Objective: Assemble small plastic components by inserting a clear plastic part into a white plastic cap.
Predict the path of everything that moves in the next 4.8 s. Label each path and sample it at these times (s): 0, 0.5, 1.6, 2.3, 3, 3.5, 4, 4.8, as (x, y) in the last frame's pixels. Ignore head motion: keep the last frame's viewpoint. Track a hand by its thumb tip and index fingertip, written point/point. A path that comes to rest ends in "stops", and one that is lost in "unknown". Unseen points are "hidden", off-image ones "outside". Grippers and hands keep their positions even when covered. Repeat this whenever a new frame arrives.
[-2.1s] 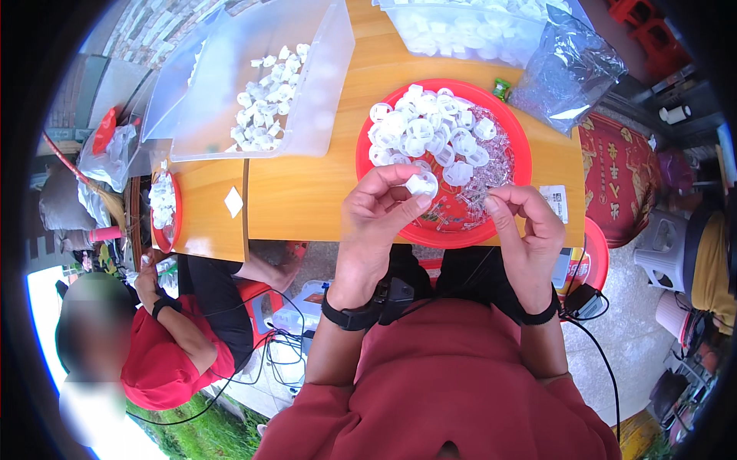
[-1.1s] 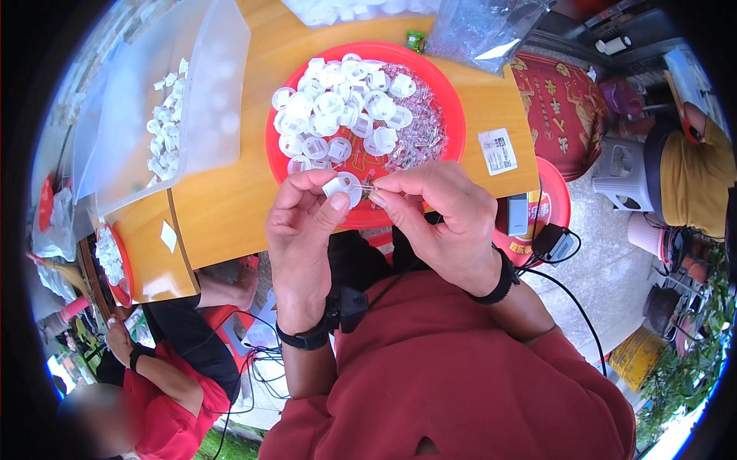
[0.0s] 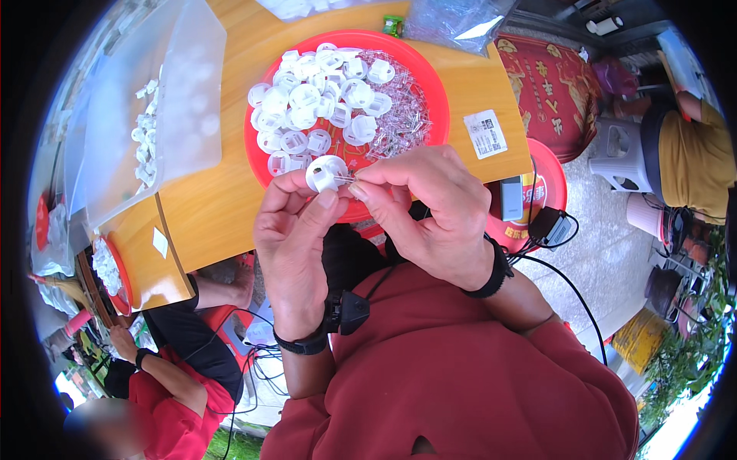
white plastic cap: (326, 175) (318, 176) (343, 192) (339, 202) (327, 201) hidden hidden hidden
small clear part with metal pins: (348, 179) (343, 177) (356, 204) (347, 212) (336, 214) hidden hidden hidden
white plastic cap: (319, 141) (319, 141) (319, 141) (319, 141) (319, 141) (319, 141) (319, 141) (295, 151)
left hand: (322, 195)/(314, 172) (329, 196)/(308, 178) (347, 212)/(322, 185) (334, 217)/(309, 194) (316, 218)/(288, 196) (234, 140)/(219, 118) (313, 150)/(314, 133) (301, 158)/(288, 151)
right hand: (364, 187)/(369, 180) (360, 185)/(365, 178) (360, 224)/(346, 172) (350, 224)/(351, 179) (339, 234)/(341, 177) (391, 167)/(396, 159) (348, 139)/(345, 136) (341, 138)/(340, 139)

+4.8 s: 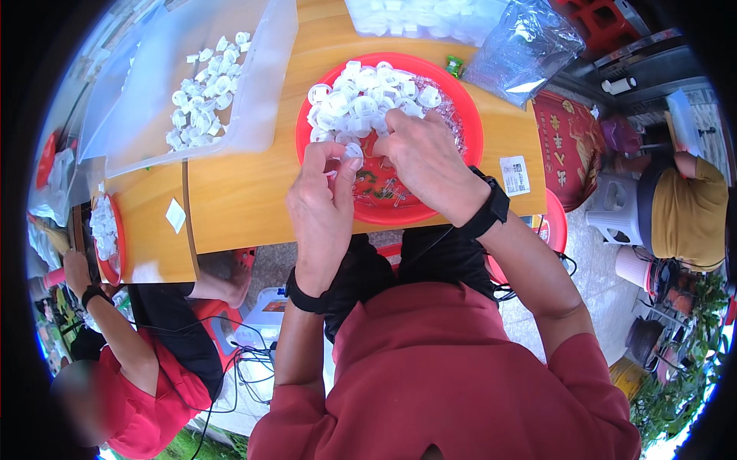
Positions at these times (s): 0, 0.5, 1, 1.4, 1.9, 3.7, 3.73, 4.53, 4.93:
white plastic cap: (351, 156) (359, 174) (394, 191) (399, 186) (396, 178) (390, 184) stops
small clear part with metal pins: hidden (387, 148) (398, 176) (402, 176) (418, 183) (401, 190) stops
left hand: (352, 164)/(342, 155) (365, 181)/(359, 159) (380, 182)/(387, 171) (390, 186)/(390, 171) (389, 195)/(375, 155) (389, 203)/(378, 164) stops
right hand: (392, 155)/(390, 156) (397, 158)/(398, 154) (406, 189)/(406, 156) (420, 191)/(420, 175) (429, 199)/(435, 186) (412, 203)/(420, 195) (411, 202)/(420, 194) (412, 205)/(423, 200) (412, 204)/(423, 201)

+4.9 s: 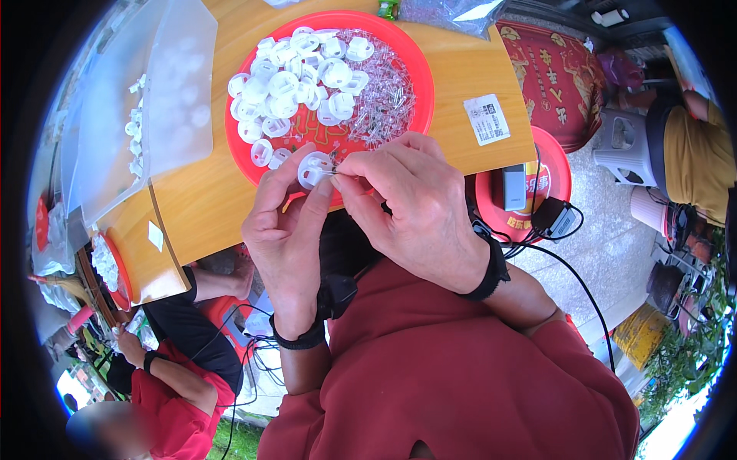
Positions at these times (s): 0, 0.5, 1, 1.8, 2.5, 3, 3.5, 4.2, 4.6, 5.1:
white plastic cap: (316, 170) (311, 169) (318, 170) (329, 186) (322, 189) hidden hidden hidden hidden hidden
small clear part with metal pins: (329, 171) (329, 169) (330, 184) (337, 199) (330, 198) hidden hidden hidden hidden hidden
small clear part with metal pins: hidden hidden hidden hidden hidden hidden hidden (331, 154) (333, 167) (397, 118)
left hand: (326, 185)/(309, 147) (324, 183)/(305, 156) (325, 189)/(308, 161) (329, 202)/(311, 180) (323, 197)/(310, 182) (129, 175)/(100, 161) (325, 158)/(320, 148) (324, 154)/(320, 152) (315, 160)/(324, 162) (350, 130)/(339, 113)
right hand: (348, 181)/(356, 176) (347, 177)/(348, 169) (342, 194)/(347, 167) (344, 205)/(336, 169) (337, 207)/(329, 169) (361, 203)/(361, 163) (389, 157)/(397, 150) (376, 160)/(382, 148) (355, 181)/(344, 160) (409, 136)/(412, 118)

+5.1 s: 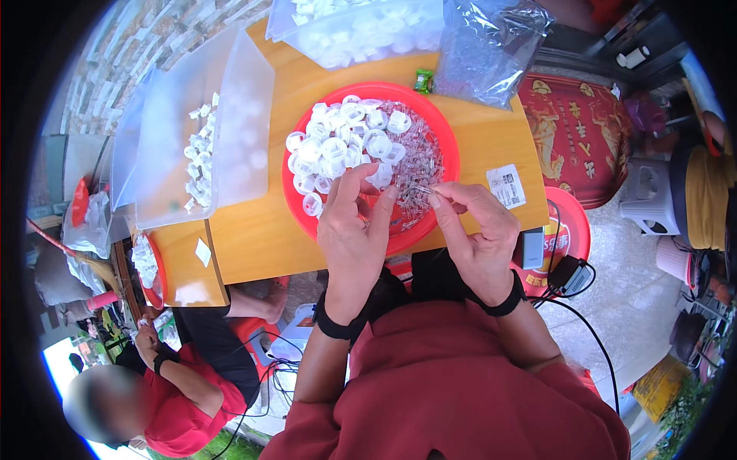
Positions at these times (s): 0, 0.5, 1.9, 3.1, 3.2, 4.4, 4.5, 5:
white plastic cap: (380, 174) (370, 178) (340, 243) (341, 216) stops
small clear part with metal pins: (424, 189) (445, 191) (366, 220) (369, 211) (370, 211) (368, 227) (365, 231) (363, 230)
left hand: (387, 193)/(378, 178) (360, 182)/(357, 175) (347, 225)/(356, 221) (345, 219)/(342, 183) (347, 220)/(346, 183) (353, 232)/(345, 202) (356, 232)/(348, 201) (356, 233)/(338, 205)
right hand: (433, 204)/(436, 189) (455, 202)/(454, 192) (381, 228)/(376, 218) (387, 214)/(382, 207) (385, 216)/(380, 208) (379, 235)/(383, 228) (376, 239)/(382, 232) (374, 241)/(377, 235)

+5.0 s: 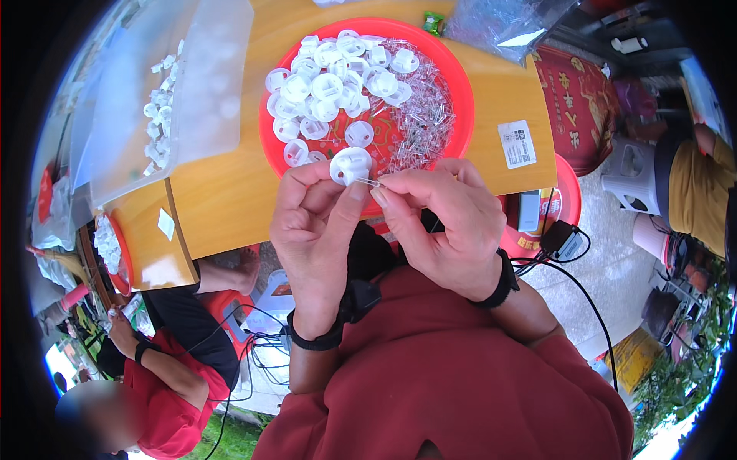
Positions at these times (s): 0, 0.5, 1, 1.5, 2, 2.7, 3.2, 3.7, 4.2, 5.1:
white plastic cap: (350, 167) (355, 168) (355, 169) (346, 167) (341, 170) (340, 172) (343, 175) (343, 174) (344, 177) (371, 195)
small clear part with metal pins: (370, 182) (371, 180) (371, 177) (367, 175) (364, 178) (363, 178) (364, 180) (361, 179) (358, 183) (380, 207)
left hand: (356, 186)/(332, 152) (356, 190)/(341, 160) (358, 191)/(343, 159) (358, 189)/(336, 157) (351, 185)/(329, 159) (348, 189)/(329, 157) (346, 191)/(330, 157) (350, 190)/(337, 156) (345, 194)/(331, 167) (365, 210)/(354, 188)
right hand: (381, 195)/(391, 187) (383, 192)/(393, 186) (384, 192)/(390, 184) (381, 191)/(387, 183) (378, 192)/(389, 184) (375, 192)/(381, 184) (379, 195)/(381, 186) (377, 192)/(385, 187) (372, 191)/(377, 187) (384, 215)/(382, 180)

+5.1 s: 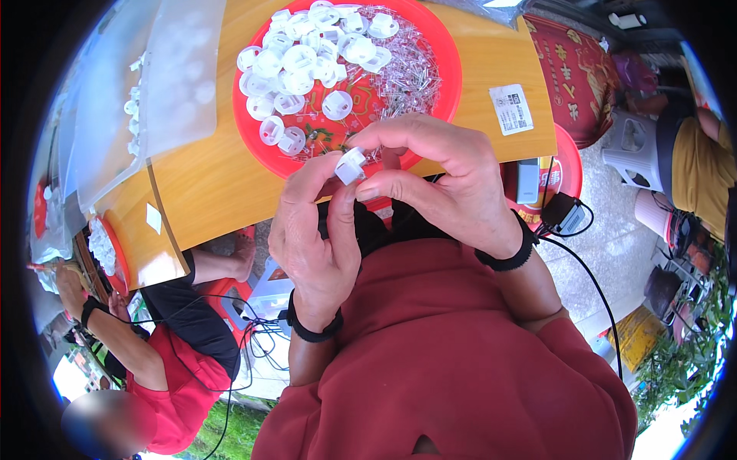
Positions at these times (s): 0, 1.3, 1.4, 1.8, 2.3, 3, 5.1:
white plastic cap: (350, 167) (227, 148) (132, 131) hidden hidden hidden hidden
left hand: (345, 184)/(331, 160) (236, 165)/(215, 150) (145, 144)/(122, 140) (275, 196)/(267, 186) (332, 199)/(289, 167) (270, 270)/(232, 256) (322, 253)/(312, 229)
right hand: (364, 187)/(360, 149) (389, 177)/(396, 122) (398, 168)/(400, 126) (443, 179)/(443, 165) (449, 198)/(451, 179) (426, 196)/(426, 164) (344, 85)/(339, 85)

